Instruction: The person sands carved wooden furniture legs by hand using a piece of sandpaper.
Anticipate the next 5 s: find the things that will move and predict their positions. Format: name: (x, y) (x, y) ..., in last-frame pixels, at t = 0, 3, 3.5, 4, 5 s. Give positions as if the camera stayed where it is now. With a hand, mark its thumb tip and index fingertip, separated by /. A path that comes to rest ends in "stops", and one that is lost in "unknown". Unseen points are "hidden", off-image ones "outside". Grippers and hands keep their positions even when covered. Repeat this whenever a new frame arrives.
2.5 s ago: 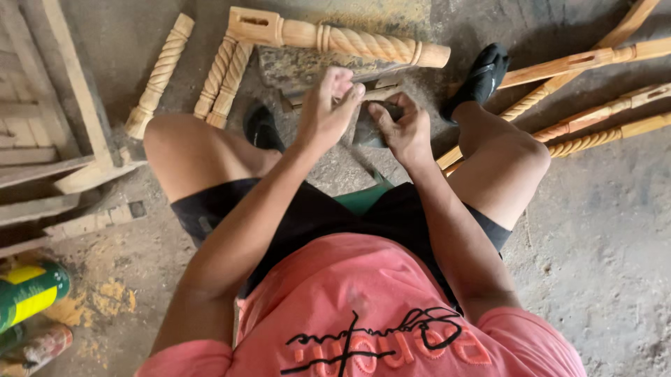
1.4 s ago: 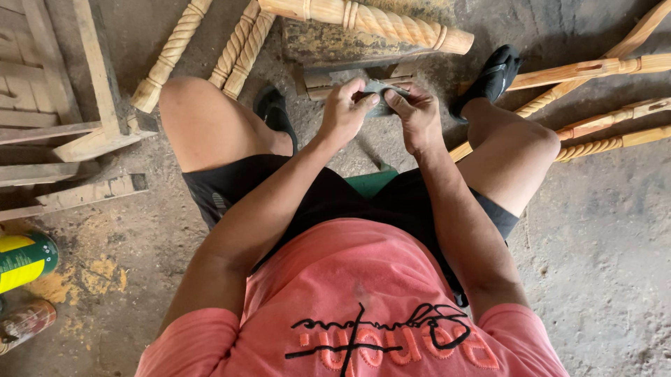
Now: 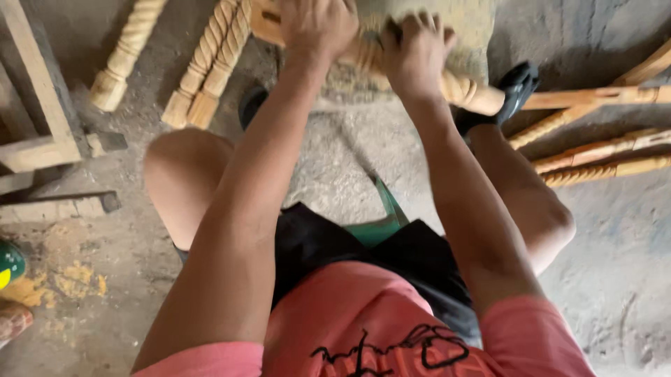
folded piece of sandpaper: (394, 31) (407, 64) (423, 91) (413, 80) (403, 49)
right hand: (393, 37)/(401, 41) (412, 64)/(416, 70) (416, 80)/(423, 86) (402, 76)/(410, 78) (394, 51)/(400, 59)

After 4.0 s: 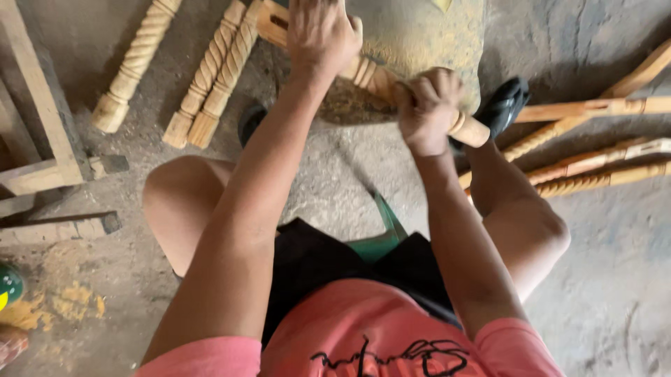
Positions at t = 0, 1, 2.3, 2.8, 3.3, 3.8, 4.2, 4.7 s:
spiral-carved wooden leg with slotted block end: (371, 78) (376, 73) (374, 102) (378, 99) (376, 92) (380, 101) (381, 109) (372, 98)
folded piece of sandpaper: (411, 94) (401, 64) (373, 69) (377, 69) (388, 91) (385, 78) (392, 107) (407, 170)
left hand: (347, 25)/outside (365, 42)/(351, 24) (341, 108)/(335, 107) (340, 105)/(335, 102) (336, 106)/(334, 107) (339, 107)/(336, 106) (338, 111)/(339, 110) (343, 102)/(349, 69)
right hand: (400, 91)/(408, 93) (392, 66)/(398, 73) (372, 72)/(381, 78) (378, 73)/(387, 76) (383, 86)/(388, 90) (383, 80)/(387, 89) (388, 86)/(395, 90) (397, 160)/(405, 165)

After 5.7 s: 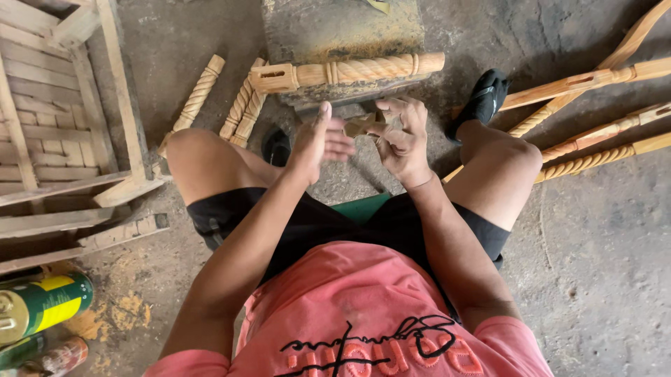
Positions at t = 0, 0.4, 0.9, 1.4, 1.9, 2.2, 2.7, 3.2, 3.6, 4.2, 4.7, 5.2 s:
spiral-carved wooden leg with slotted block end: (347, 71) (347, 71) (347, 71) (342, 75) (318, 63) (316, 69) (311, 66) (311, 61) (310, 57) (311, 59) (317, 60) (311, 49)
folded piece of sandpaper: (369, 127) (346, 130) (353, 141) (449, 97) (365, 54) (359, 64) (350, 61) (370, 65) (374, 62) (362, 62) (392, 82) (374, 56)
left hand: (334, 116)/(341, 122) (335, 137)/(340, 127) (343, 134)/(347, 131) (349, 93)/(339, 67) (345, 83)/(321, 72) (337, 87)/(326, 77) (343, 89)/(330, 70) (340, 86)/(332, 65) (344, 84)/(330, 60) stops
right hand: (373, 133)/(366, 128) (354, 147)/(353, 131) (350, 178)/(346, 123) (448, 98)/(437, 101) (358, 61)/(363, 75) (353, 68)/(350, 77) (348, 62)/(344, 69) (366, 64)/(358, 66) (369, 66)/(364, 58) (356, 68)/(354, 62) (383, 78)/(377, 72) (366, 67)/(364, 56)

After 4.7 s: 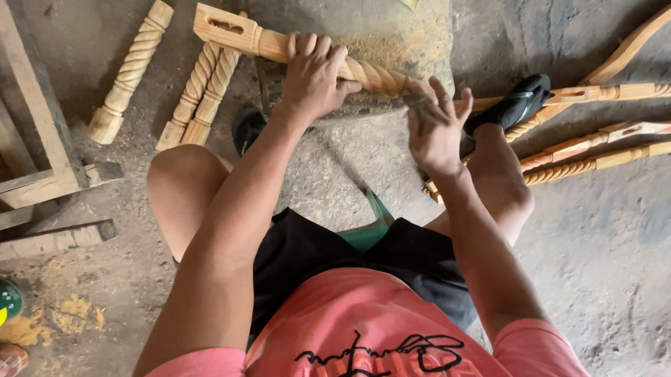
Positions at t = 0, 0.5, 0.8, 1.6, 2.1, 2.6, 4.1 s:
spiral-carved wooden leg with slotted block end: (325, 61) (319, 47) (328, 58) (332, 36) (331, 40) (330, 37) (326, 36)
folded piece of sandpaper: (419, 103) (399, 59) (418, 85) (417, 69) (393, 39) (409, 59) (379, 45)
left hand: (357, 85)/(339, 54) (360, 84)/(340, 50) (362, 79)/(341, 51) (360, 70)/(347, 34) (361, 67)/(347, 38) (360, 68)/(350, 38) (356, 72)/(346, 35)
right hand: (409, 98)/(401, 83) (388, 74)/(385, 54) (404, 82)/(395, 68) (399, 69)/(394, 52) (392, 43)/(385, 33) (403, 71)/(399, 49) (384, 68)/(382, 46)

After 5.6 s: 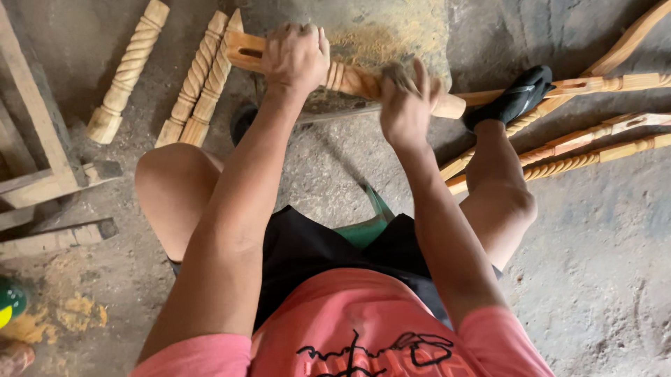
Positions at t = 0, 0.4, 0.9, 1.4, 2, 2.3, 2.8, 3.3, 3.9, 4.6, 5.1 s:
folded piece of sandpaper: (398, 78) (382, 72) (366, 62) (376, 82) (358, 50) (365, 68) (356, 50) (386, 80) (403, 105) (417, 101) (469, 120)
left hand: (324, 31)/(311, 47) (321, 32)/(312, 46) (323, 30)/(315, 39) (324, 34)/(319, 50) (327, 26)/(319, 36) (326, 26)/(318, 37) (330, 27)/(319, 40) (340, 15)/(325, 28) (338, 25)/(321, 37) (330, 21)/(318, 38) (337, 18)/(321, 30)
right hand: (394, 82)/(386, 81) (373, 80)/(365, 78) (369, 72)/(358, 76) (370, 85)/(363, 78) (353, 69)/(352, 60) (357, 76)/(354, 59) (351, 79)/(348, 74) (389, 90)/(371, 83) (391, 110)/(385, 88) (409, 94)/(406, 79) (458, 123)/(442, 109)

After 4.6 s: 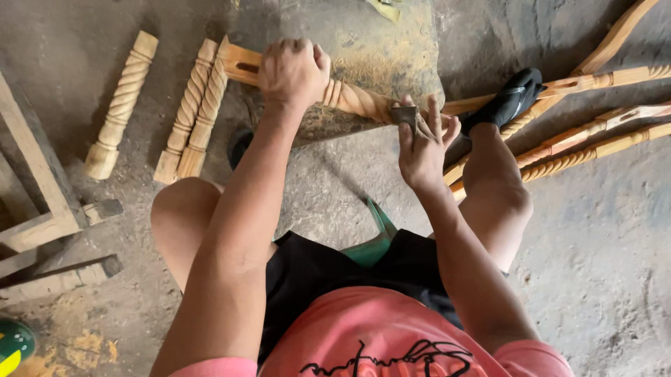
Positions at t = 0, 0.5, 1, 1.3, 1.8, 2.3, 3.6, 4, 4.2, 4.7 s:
spiral-carved wooden leg with slotted block end: (340, 95) (341, 97) (344, 98) (355, 91) (357, 92) (357, 86) (348, 61) (353, 73) (361, 77) (361, 81)
folded piece of sandpaper: (407, 117) (459, 132) (484, 130) (491, 144) (360, 74) (372, 79) (399, 81) (387, 86) (380, 46) (386, 64)
left hand: (315, 45)/(304, 61) (321, 43)/(306, 55) (329, 53)/(311, 66) (336, 117)/(316, 67) (324, 87)/(311, 75) (348, 109)/(318, 81) (320, 80)/(314, 58) (326, 90)/(314, 61) (325, 87)/(318, 67) (328, 94)/(320, 64)
right hand: (399, 112)/(394, 96) (448, 135)/(432, 123) (477, 131)/(471, 112) (495, 152)/(477, 142) (353, 84)/(353, 75) (363, 88)/(353, 83) (386, 85)/(381, 70) (374, 88)/(370, 65) (374, 68)/(366, 67) (379, 74)/(378, 62)

